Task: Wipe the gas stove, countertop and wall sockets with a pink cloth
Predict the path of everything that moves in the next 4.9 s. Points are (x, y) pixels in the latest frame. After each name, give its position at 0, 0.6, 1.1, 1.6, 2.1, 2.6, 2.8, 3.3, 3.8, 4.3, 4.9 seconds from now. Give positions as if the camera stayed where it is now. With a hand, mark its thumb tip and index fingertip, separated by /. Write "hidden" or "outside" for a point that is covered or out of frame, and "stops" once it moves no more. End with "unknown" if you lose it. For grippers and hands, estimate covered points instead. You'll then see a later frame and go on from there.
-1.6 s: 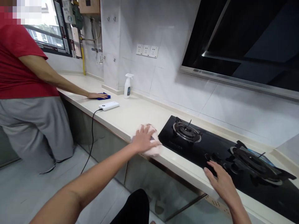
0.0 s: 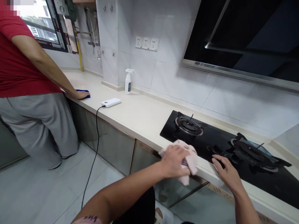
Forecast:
pink cloth: (183, 159) (178, 152) (121, 120) (148, 136) (196, 158) (188, 160) (214, 174) (270, 219) (243, 178) (198, 144) (188, 144)
left hand: (191, 171)/(189, 156) (180, 163)/(181, 147) (124, 117)/(122, 111) (150, 139)/(146, 130) (196, 176)/(202, 160) (164, 131)/(163, 129) (164, 134)/(163, 129) stops
right hand: (214, 159)/(211, 157) (222, 159)/(212, 157) (217, 161)/(211, 159) (218, 159)/(210, 157) (193, 156)/(190, 149) (184, 156)/(186, 149) (214, 166)/(216, 161) (284, 200)/(281, 205) (238, 169)/(246, 167) (201, 138)/(200, 133) (185, 142)/(187, 137)

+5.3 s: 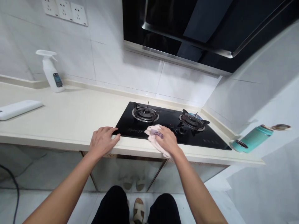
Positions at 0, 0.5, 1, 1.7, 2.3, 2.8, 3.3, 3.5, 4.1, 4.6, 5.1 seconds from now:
pink cloth: (158, 139) (213, 148) (190, 148) (153, 149) (225, 157) (150, 150) (153, 145) (154, 144) (161, 144) (109, 143) (121, 146)
left hand: (118, 134)/(117, 130) (119, 134)/(117, 129) (120, 133)/(117, 129) (118, 133)/(117, 129) (119, 132)/(116, 128) (119, 134)/(119, 131) (132, 134)/(133, 129) (140, 136)/(140, 129) (173, 157)/(167, 145) (109, 159)/(112, 141) (127, 161)/(128, 143)
right hand: (157, 137)/(155, 131) (213, 144)/(218, 143) (190, 145)/(194, 143) (151, 161)/(154, 149) (227, 159)/(228, 152) (152, 158)/(152, 148) (170, 133)/(168, 131) (171, 141)/(168, 136) (180, 142)/(178, 144) (179, 142)/(178, 143) (177, 141)/(176, 144)

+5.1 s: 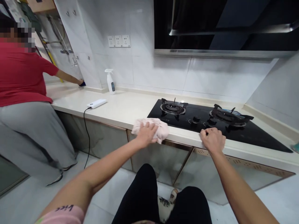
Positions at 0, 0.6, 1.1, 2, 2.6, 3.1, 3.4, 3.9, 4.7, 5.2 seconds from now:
pink cloth: (151, 129) (171, 135) (122, 124) (183, 138) (119, 124) (162, 132) (182, 138) (178, 135) (260, 155) (187, 136)
left hand: (156, 139)/(157, 127) (174, 145)/(173, 133) (124, 131)/(125, 119) (186, 148)/(185, 135) (121, 129)/(122, 117) (168, 141)/(167, 128) (187, 148)/(189, 132) (158, 121)/(159, 117) (157, 117)/(152, 116) (158, 116)/(153, 115)
right hand: (203, 130)/(203, 133) (206, 130)/(203, 132) (201, 130)/(202, 132) (204, 129)/(204, 131) (201, 130)/(202, 132) (201, 127)/(201, 131) (203, 126)/(198, 127) (160, 138)/(166, 126) (247, 151)/(253, 143) (171, 132)/(178, 130)

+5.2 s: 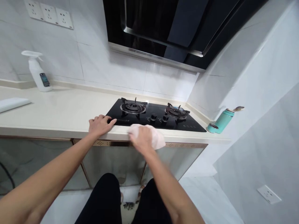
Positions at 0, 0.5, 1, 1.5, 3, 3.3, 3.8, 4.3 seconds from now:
pink cloth: (147, 136) (160, 137) (192, 126) (173, 132) hidden (173, 120) (167, 134) (142, 122)
right hand: (131, 134)/(138, 131) (149, 133)/(155, 133) (191, 116)/(196, 118) (164, 128)/(166, 124) unknown

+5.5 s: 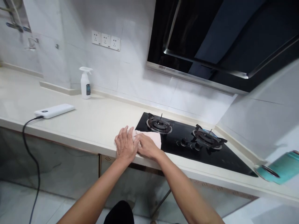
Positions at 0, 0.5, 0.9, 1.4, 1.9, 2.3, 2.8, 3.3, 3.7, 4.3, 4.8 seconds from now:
pink cloth: (146, 141) (166, 146) (158, 142) (171, 137) (175, 138) (176, 135) (183, 135) (179, 133) (182, 132) (208, 150) (194, 155)
left hand: (136, 136)/(133, 127) (141, 137)/(138, 132) (142, 138)/(139, 134) (143, 139)/(140, 138) (143, 139)/(141, 140) (142, 139)/(140, 140) (141, 138)/(138, 140) stops
right hand: (136, 144)/(134, 140) (165, 146)/(163, 141) (164, 144)/(156, 138) (177, 132)/(174, 130) (178, 132)/(175, 130) (175, 137)/(175, 132) (186, 139)/(184, 137) (182, 137)/(183, 135) (190, 136)/(183, 132) (212, 158)/(210, 158) (196, 160)/(191, 148)

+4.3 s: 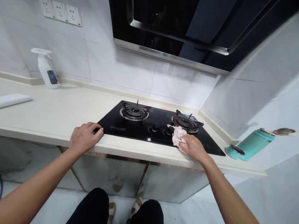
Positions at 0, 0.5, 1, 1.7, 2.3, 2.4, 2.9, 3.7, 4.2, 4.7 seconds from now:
pink cloth: (179, 136) (162, 143) (130, 130) (117, 123) (127, 138) (139, 142) (208, 163) (90, 140) (85, 143) (118, 152)
left hand: (101, 129)/(101, 130) (102, 130)/(102, 131) (101, 130)/(101, 131) (95, 126)/(94, 120) (100, 126)/(100, 129) (101, 127)/(100, 129) (102, 128)/(101, 129) (74, 127)/(81, 124) (86, 141)/(84, 128) (129, 169)/(127, 145)
right hand: (181, 143)/(180, 144) (162, 147)/(161, 136) (137, 128)/(136, 126) (110, 128)/(114, 121) (131, 142)/(128, 139) (147, 147)/(142, 144) (212, 161)/(210, 159) (69, 144)/(78, 132) (103, 144)/(105, 132) (149, 144)/(151, 140)

